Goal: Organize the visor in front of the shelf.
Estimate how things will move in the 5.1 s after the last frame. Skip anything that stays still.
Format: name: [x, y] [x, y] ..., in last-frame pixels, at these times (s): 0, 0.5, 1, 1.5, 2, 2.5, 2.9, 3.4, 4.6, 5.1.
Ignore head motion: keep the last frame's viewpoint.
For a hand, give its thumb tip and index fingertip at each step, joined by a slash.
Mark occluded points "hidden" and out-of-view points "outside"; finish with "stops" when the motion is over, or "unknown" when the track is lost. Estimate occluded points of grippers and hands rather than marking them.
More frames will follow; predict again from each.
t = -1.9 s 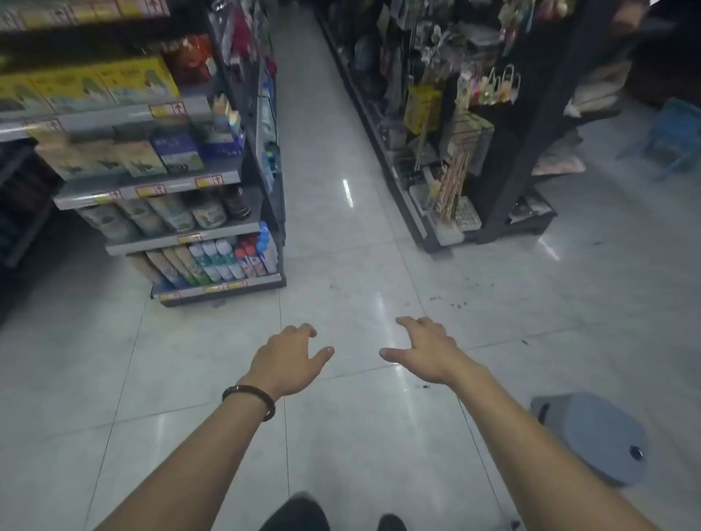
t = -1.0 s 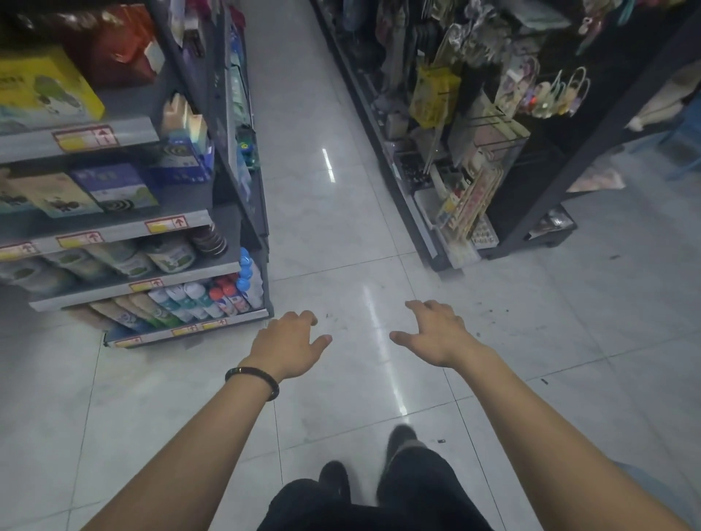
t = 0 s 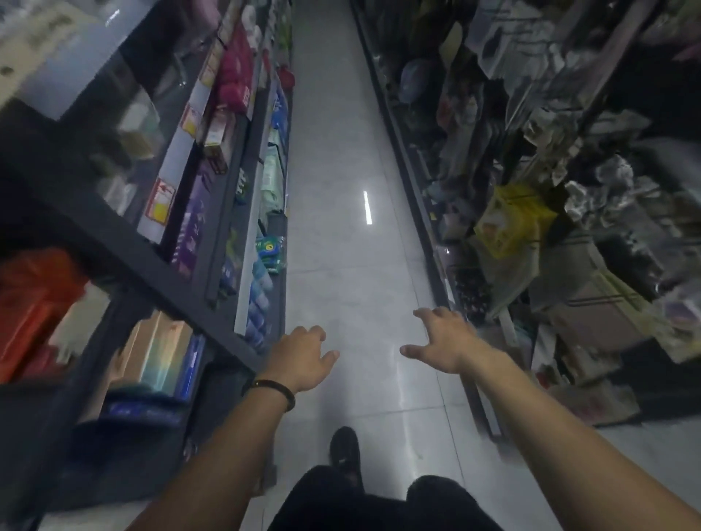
left hand: [338, 348]/[320, 335] [342, 205]/[329, 203] [337, 125]/[328, 129] [321, 71]/[315, 77] [328, 33]/[322, 37] outside/[342, 4] outside outside outside outside
right hand: [401, 345]/[417, 308] [387, 205]/[401, 190] [367, 126]/[377, 121] [347, 75]/[357, 74] [347, 35]/[354, 36] outside outside outside outside outside

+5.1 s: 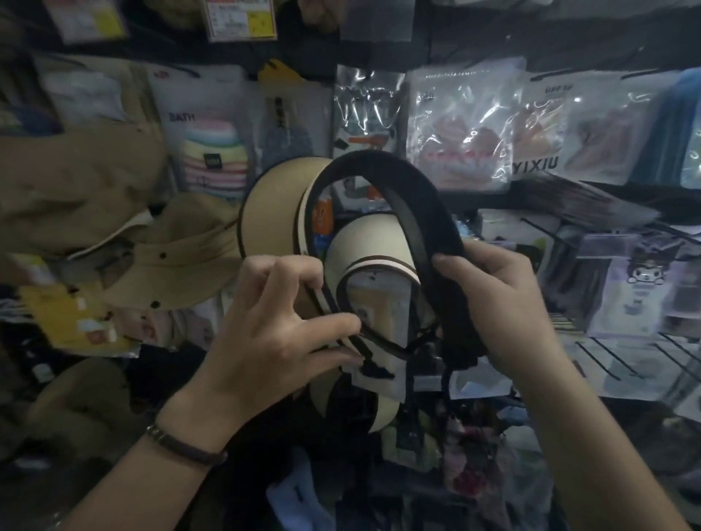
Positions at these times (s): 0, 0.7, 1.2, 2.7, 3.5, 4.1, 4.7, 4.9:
tan visor with black trim: [334, 224] [109, 422] [137, 526] [173, 499] [148, 517] outside outside outside
left hand: [361, 349]/[344, 322] [229, 521]/[204, 494] [105, 506]/[96, 510] [107, 530]/[104, 517] [151, 408]/[155, 415] [160, 404]/[163, 424] [158, 409]/[163, 429] [159, 410]/[164, 432]
right hand: [441, 253]/[424, 252] [249, 406]/[204, 396] outside/[134, 508] [224, 430]/[223, 428] [164, 424]/[160, 414] [162, 424]/[166, 418] [154, 435]/[164, 431] [160, 432]/[166, 435]

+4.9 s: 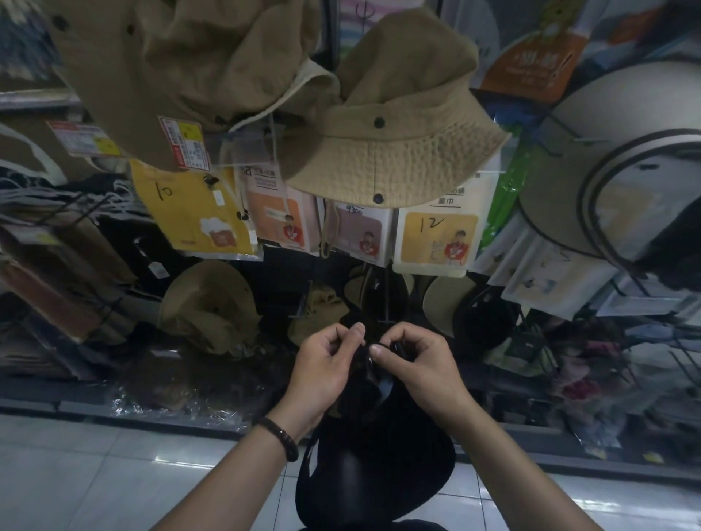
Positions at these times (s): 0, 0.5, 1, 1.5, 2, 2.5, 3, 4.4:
tan visor with black trim: [372, 451] [373, 450] [373, 447] [367, 439] [371, 430] [388, 382] [361, 369] [379, 298]
left hand: [359, 326]/[365, 348] [360, 323]/[372, 346] [371, 347]/[376, 342] [344, 333]/[353, 329] [336, 318]/[347, 317] [422, 414]/[402, 371] [353, 367]/[346, 355] [357, 305]/[333, 304]
right hand: [371, 350]/[378, 353] [369, 348]/[375, 344] [381, 345]/[382, 343] [402, 354]/[399, 323] [417, 343]/[414, 324] [372, 333]/[373, 303] [422, 344]/[430, 333] [425, 320]/[420, 331]

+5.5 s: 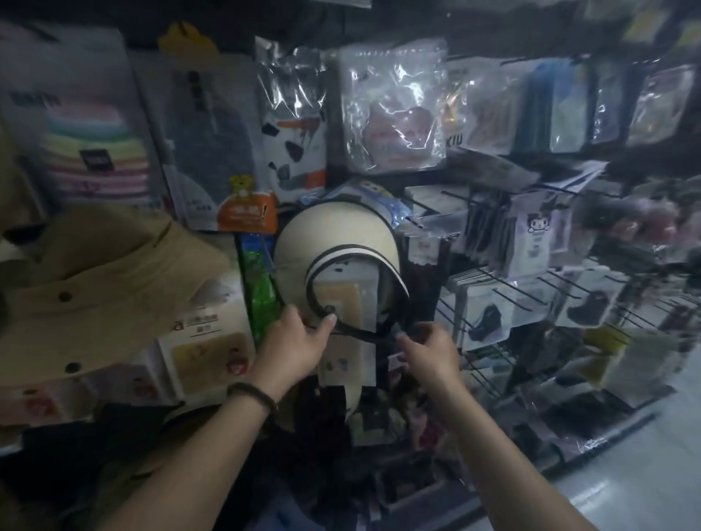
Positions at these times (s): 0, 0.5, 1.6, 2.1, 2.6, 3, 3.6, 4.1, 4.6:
cream visor with dark trim: [340, 259] [346, 254] [391, 287] [300, 397] outside outside outside [199, 499] [194, 493]
left hand: [333, 313]/[306, 320] [314, 303]/[319, 324] [350, 339]/[342, 341] [251, 459]/[250, 448] outside outside outside/[156, 498] [177, 485]/[166, 469] [171, 488]/[165, 472]
right hand: [395, 332]/[409, 327] [404, 302]/[399, 311] [454, 344]/[445, 334] [353, 449]/[357, 401] outside outside [226, 494]/[227, 474] [228, 464]/[232, 441] [226, 460]/[223, 428]

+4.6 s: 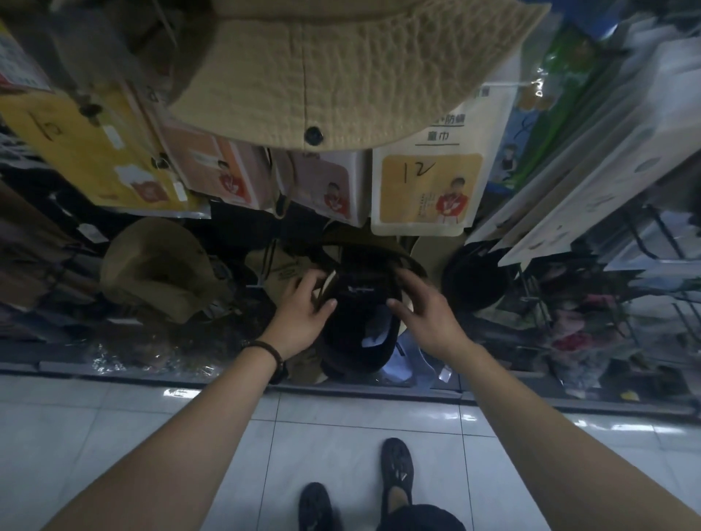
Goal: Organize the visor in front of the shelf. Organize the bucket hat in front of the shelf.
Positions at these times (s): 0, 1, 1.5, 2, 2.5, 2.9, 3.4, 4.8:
cream visor with dark trim: [359, 317] [365, 307] [363, 308] [361, 298] stops
left hand: [334, 302]/[329, 286] [343, 289]/[335, 271] [351, 286]/[343, 282] [347, 345]/[347, 339] [395, 368]/[393, 363] [531, 284]/[521, 281] [515, 110]/[540, 109] outside
right hand: [390, 299]/[390, 266] [392, 305]/[402, 279] [385, 299]/[387, 291] [413, 342]/[412, 334] [452, 353]/[446, 342] [564, 256]/[554, 244] outside unknown

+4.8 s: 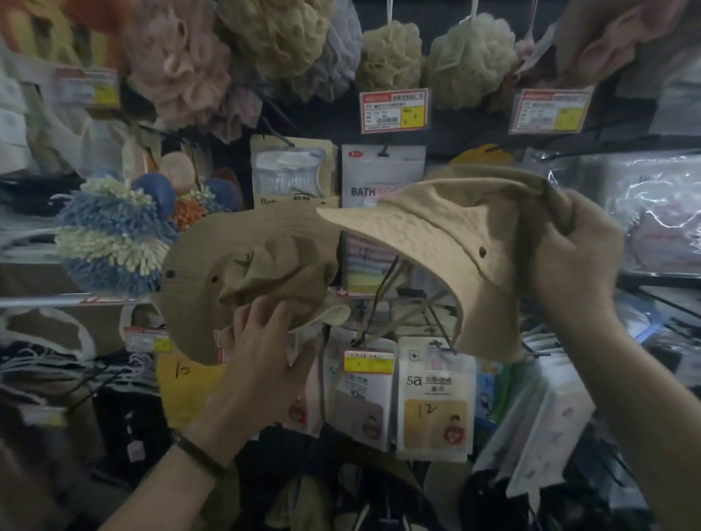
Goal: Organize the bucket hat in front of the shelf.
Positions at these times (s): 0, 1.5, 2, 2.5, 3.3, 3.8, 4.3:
khaki bucket hat: [471, 246] hidden hidden outside outside outside [187, 503]
left hand: [312, 346]/[303, 320] [287, 309]/[293, 312] unknown

